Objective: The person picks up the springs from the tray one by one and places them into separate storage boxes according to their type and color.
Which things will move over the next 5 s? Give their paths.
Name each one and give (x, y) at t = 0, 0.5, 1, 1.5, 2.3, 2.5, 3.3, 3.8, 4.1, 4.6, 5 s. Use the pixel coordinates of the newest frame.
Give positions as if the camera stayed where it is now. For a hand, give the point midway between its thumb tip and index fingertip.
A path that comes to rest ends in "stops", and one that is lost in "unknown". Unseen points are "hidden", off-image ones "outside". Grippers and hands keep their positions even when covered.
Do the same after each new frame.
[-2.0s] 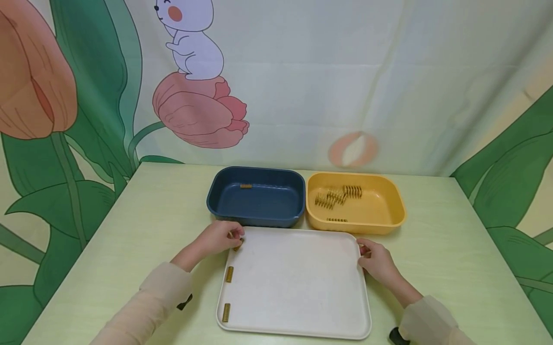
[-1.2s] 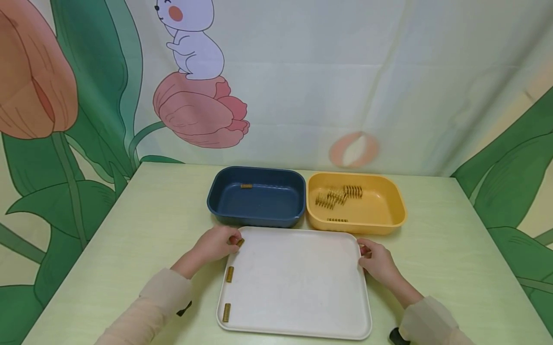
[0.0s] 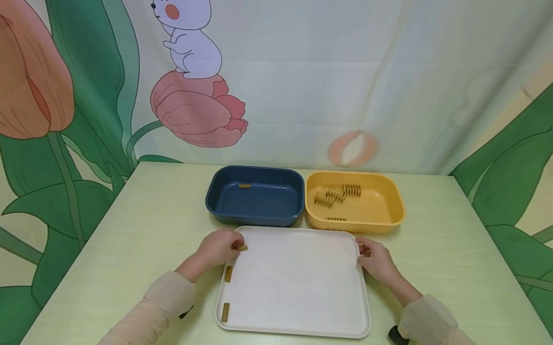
small brown spring: (242, 248) (242, 248) (243, 243) (244, 238) (243, 230) (242, 227) (243, 216) (246, 207) (247, 203) stops
left hand: (239, 241) (239, 242) (240, 236) (241, 233) (241, 226) (240, 223) (240, 212) (243, 205) (244, 202) stops

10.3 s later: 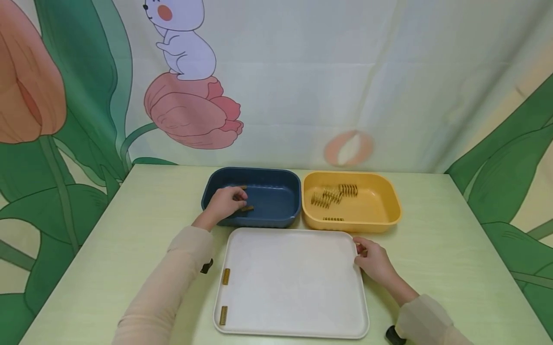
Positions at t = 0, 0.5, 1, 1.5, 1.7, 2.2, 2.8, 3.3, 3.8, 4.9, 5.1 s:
left hand: (244, 198) (242, 201) (243, 205) (242, 208) (242, 210) (239, 213) (234, 225) (234, 234) (232, 241) (228, 254) (228, 255)

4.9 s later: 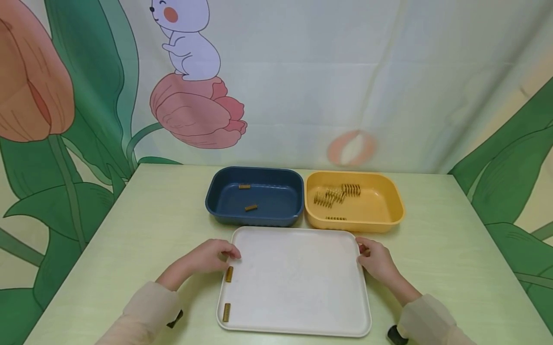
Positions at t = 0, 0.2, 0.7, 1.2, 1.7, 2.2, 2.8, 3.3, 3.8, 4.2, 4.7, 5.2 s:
small brown spring: (229, 274) (229, 274) (232, 274) (235, 274) (241, 273) (245, 272) (247, 268) (246, 259) (247, 250) (249, 242) (249, 234) (249, 223)
left hand: (232, 252) (232, 254) (233, 257) (236, 260) (238, 261) (242, 261) (243, 258) (242, 251) (242, 242) (244, 237) (245, 229) (245, 219)

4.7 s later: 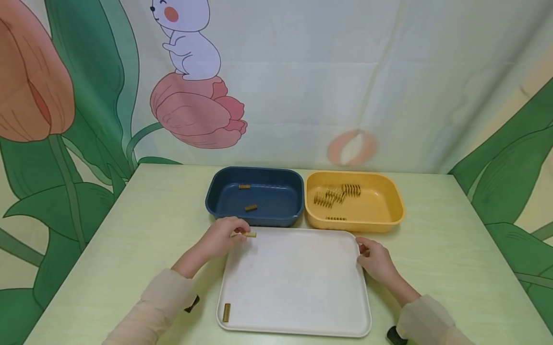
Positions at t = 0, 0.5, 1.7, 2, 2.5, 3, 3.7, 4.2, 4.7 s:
small brown spring: (249, 234) (249, 223) (255, 207) (255, 206) (258, 203) (260, 202) (263, 202) stops
left hand: (245, 229) (245, 219) (251, 205) (251, 204) (253, 202) (256, 200) (259, 200) stops

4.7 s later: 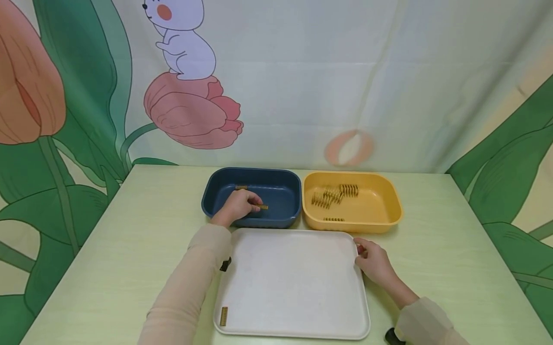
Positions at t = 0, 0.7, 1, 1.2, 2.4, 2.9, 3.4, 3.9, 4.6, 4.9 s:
left hand: (257, 204) (255, 207) (255, 207) (255, 207) (253, 203) (250, 202) (247, 205) (246, 208) (247, 217) (248, 222)

